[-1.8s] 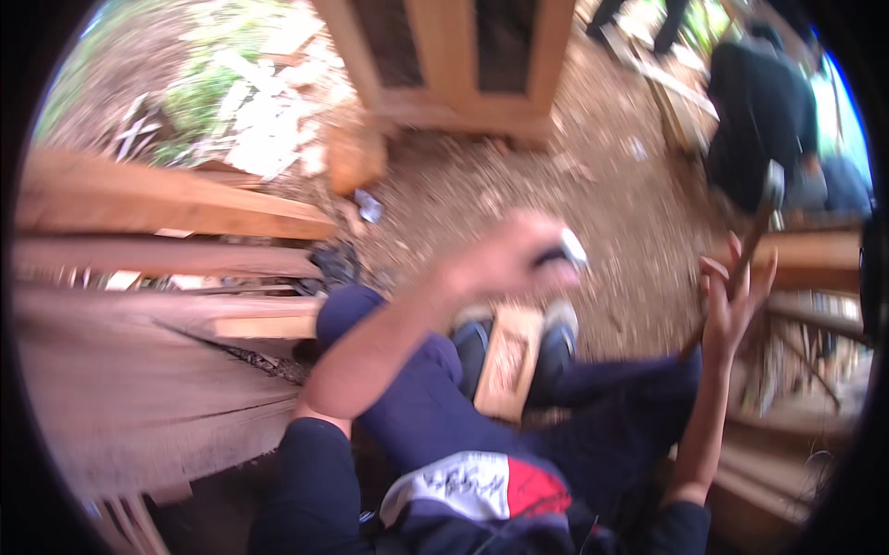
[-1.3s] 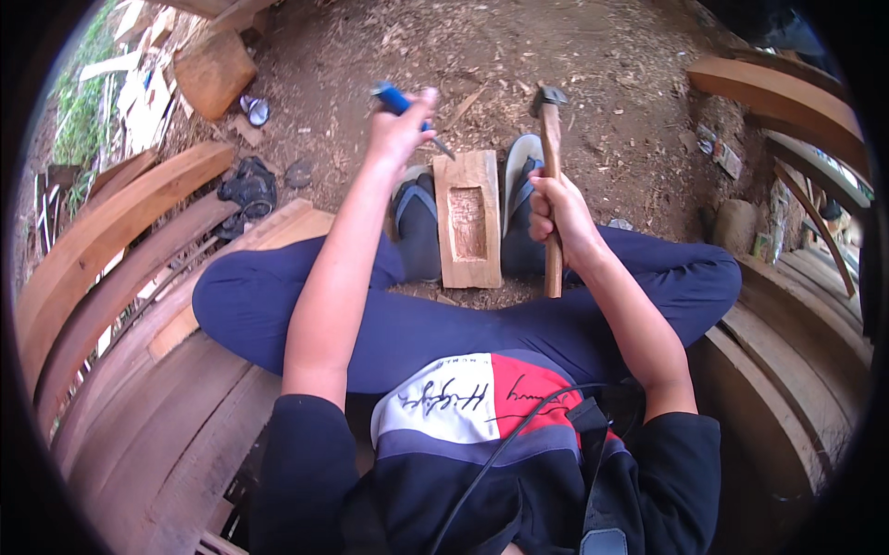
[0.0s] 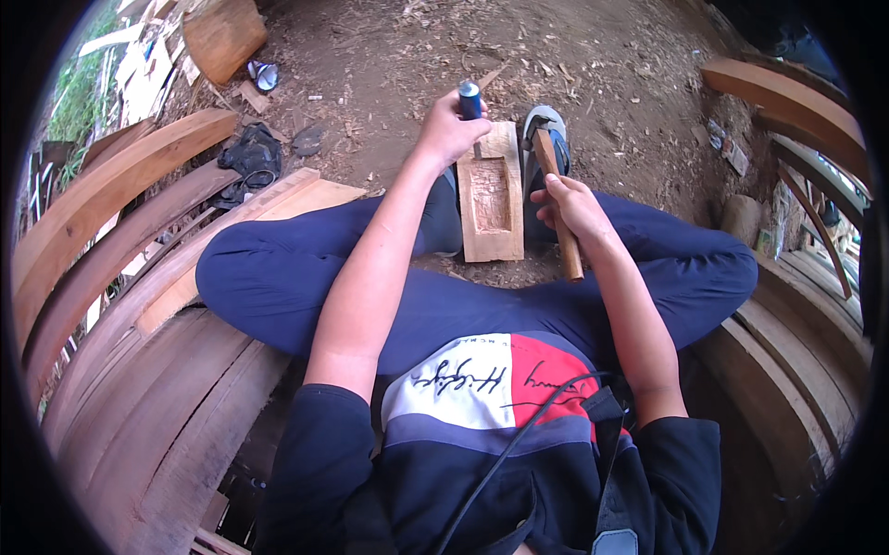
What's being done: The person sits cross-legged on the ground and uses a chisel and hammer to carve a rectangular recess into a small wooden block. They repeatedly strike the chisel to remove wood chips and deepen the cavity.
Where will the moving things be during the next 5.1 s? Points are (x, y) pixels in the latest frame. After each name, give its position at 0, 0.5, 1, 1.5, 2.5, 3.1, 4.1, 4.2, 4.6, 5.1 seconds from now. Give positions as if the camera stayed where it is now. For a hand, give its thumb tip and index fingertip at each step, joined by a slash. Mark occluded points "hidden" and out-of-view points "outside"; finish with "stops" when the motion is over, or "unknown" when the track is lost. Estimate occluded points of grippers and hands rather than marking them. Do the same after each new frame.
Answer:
blue-handled chisel: (472, 111) (471, 115) (471, 114) (470, 114) (467, 114) (481, 122) (492, 124) (490, 129) (496, 130) (498, 132)
claw hammer with wooden handle: (554, 194) (551, 183) (553, 185) (552, 186) (548, 189) (584, 182) (636, 121) (705, 142) (713, 142) (578, 170)
left hand: (490, 123)/(485, 109) (485, 120)/(486, 109) (485, 117)/(489, 105) (483, 119)/(489, 106) (482, 111)/(484, 101) (500, 132)/(494, 127) (509, 132)/(501, 128) (507, 139)/(498, 133) stops
right hand: (547, 176)/(538, 183) (540, 172)/(533, 179) (543, 170)/(535, 182) (539, 173)/(532, 180) (533, 177)/(530, 187) (587, 220)/(580, 201) (660, 196)/(619, 174) (693, 273)/(623, 193) (651, 222)/(609, 191) (589, 194)/(569, 196)

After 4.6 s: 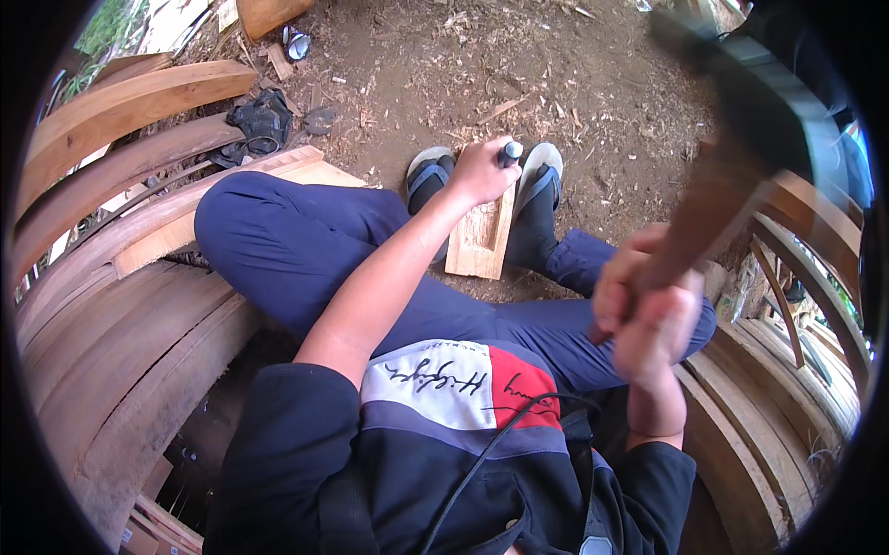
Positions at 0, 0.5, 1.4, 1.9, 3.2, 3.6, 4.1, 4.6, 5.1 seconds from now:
blue-handled chisel: (506, 157) (507, 160) (482, 149) (495, 154) (493, 153) (494, 152) (505, 158) (515, 168) (519, 169)
claw hammer with wooden handle: (702, 215) (580, 212) (575, 241) (572, 253) (605, 234) (605, 233) (600, 232) (596, 231) (689, 252)
left hand: (517, 170)/(510, 162) (514, 172)/(511, 166) (501, 152)/(498, 149) (507, 164)/(505, 161) (510, 160)/(505, 159) (511, 161)/(506, 159) (517, 171)/(514, 166) (528, 176)/(522, 172) (527, 181)/(526, 172)
right hand: (642, 265)/(609, 235) (586, 234)/(565, 231) unknown

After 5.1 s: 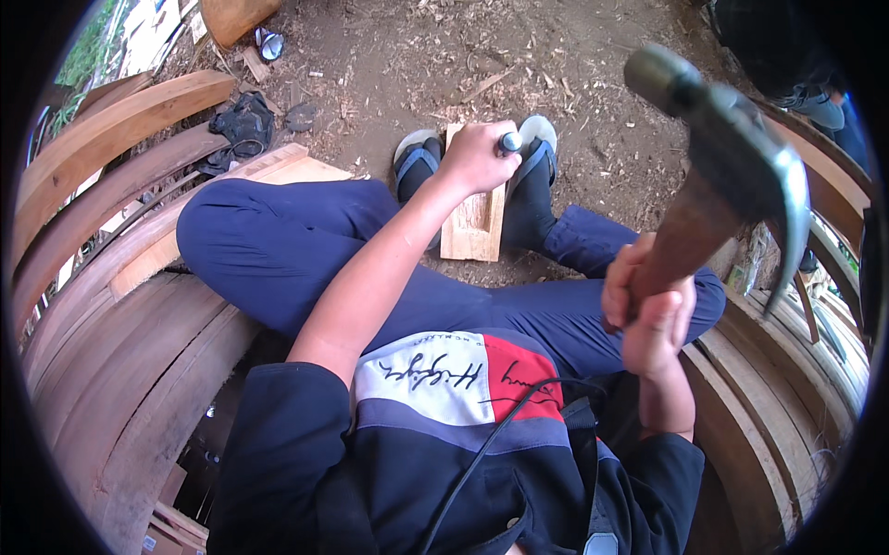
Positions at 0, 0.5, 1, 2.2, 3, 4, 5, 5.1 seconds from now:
blue-handled chisel: (504, 146) (496, 146) (493, 146) (475, 113) (473, 114) (490, 126) (481, 128) (476, 121)
claw hammer with wooden handle: (690, 229) (571, 208) (602, 222) (596, 224) (588, 219) (558, 185) (561, 167) (563, 198)
left hand: (515, 157)/(513, 148) (510, 155)/(505, 148) (506, 158)/(502, 149) (492, 121)/(488, 107) (488, 123)/(484, 109) (501, 144)/(494, 126) (496, 143)/(484, 125) (493, 140)/(485, 127)
right hand: (646, 269)/(607, 247) (584, 224)/(571, 242) (595, 265)/(576, 245) (605, 235)/(578, 243) (594, 230)/(573, 242) (560, 213)/(562, 210) (574, 196)/(557, 192) (564, 211)/(553, 219)

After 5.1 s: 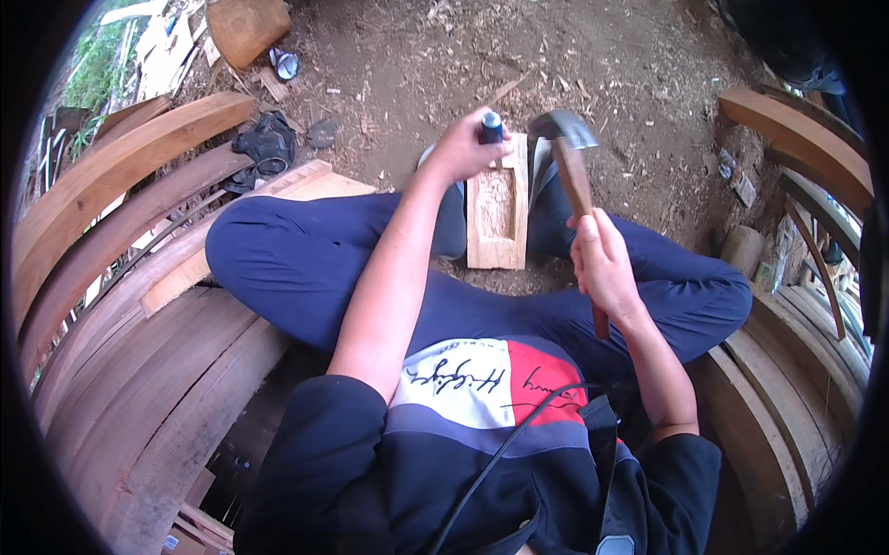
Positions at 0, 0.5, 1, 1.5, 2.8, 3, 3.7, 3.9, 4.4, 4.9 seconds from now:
claw hammer with wooden handle: (581, 205) (603, 226) (599, 226) (596, 224) (592, 226) stops
right hand: (582, 218)/(572, 226) (610, 227)/(588, 238) (604, 228)/(583, 238) (601, 227)/(580, 237) (598, 227)/(578, 238) stops

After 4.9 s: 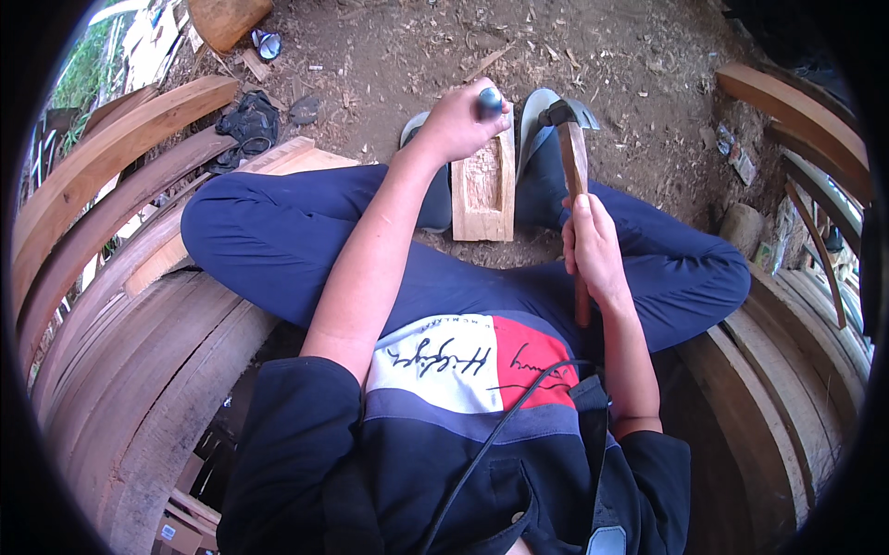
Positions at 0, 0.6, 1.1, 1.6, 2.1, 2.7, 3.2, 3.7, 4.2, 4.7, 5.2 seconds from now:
blue-handled chisel: (489, 107) (500, 120) (504, 117) (500, 124) (508, 117) (502, 115) (468, 87) (475, 93) (480, 99) stops
claw hammer with wooden handle: (576, 193) (661, 155) (696, 187) (559, 181) (701, 182) (630, 180) (624, 206) (613, 203) (609, 199) stops
left hand: (507, 123)/(502, 109) (513, 128)/(504, 112) (517, 132)/(507, 115) (517, 130)/(506, 109) (517, 132)/(505, 112) (516, 127)/(502, 110) (492, 51)/(468, 64) (497, 98)/(480, 85) (503, 101)/(485, 98) (507, 102)/(485, 95) (512, 106)/(490, 97)
right hand: (583, 197)/(566, 210) (673, 209)/(632, 207) (625, 238)/(611, 219) (570, 212)/(577, 204) (621, 220)/(600, 218) (640, 186)/(606, 201) (643, 187)/(613, 196) (631, 182)/(601, 195) (626, 182)/(595, 196) unknown

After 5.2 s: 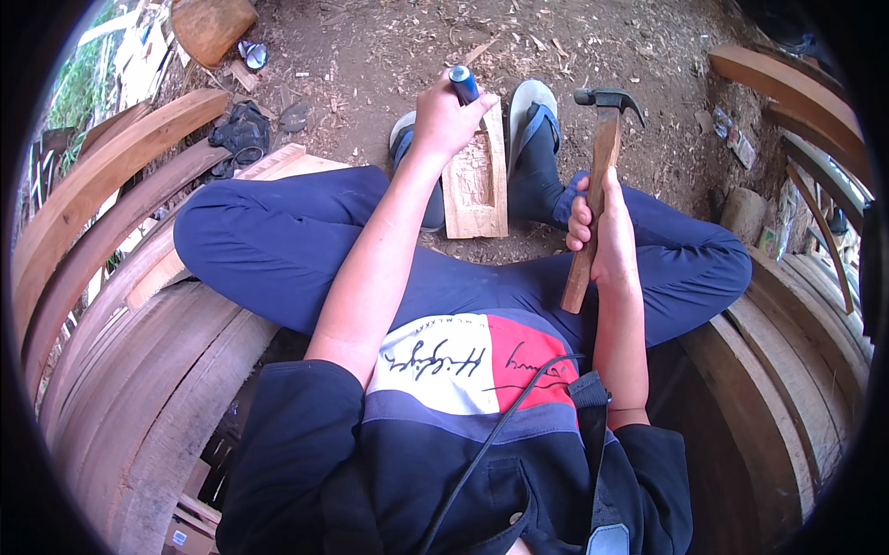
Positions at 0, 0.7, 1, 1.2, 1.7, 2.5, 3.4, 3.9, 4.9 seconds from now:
blue-handled chisel: (468, 93) (493, 99) (498, 103) (496, 110) (495, 108) (498, 111) (491, 118) (489, 110) (456, 87)
claw hammer with wooden handle: (597, 191) (576, 166) (618, 144) (621, 109) (651, 158) (550, 163) (711, 144) (669, 139) (617, 181)
left hand: (496, 100)/(474, 92) (512, 113)/(491, 102) (515, 117)/(495, 100) (512, 121)/(490, 101) (509, 121)/(490, 105) (514, 122)/(495, 105) (508, 127)/(486, 110) (518, 114)/(498, 106) (481, 85)/(459, 84)
right hand: (612, 171)/(582, 190) (590, 190)/(590, 199) (601, 195)/(598, 197) (638, 175)/(612, 180) (608, 199)/(599, 197) (570, 190)/(571, 189) (679, 244)/(623, 219) (671, 157)/(636, 166) (613, 175)/(601, 192)

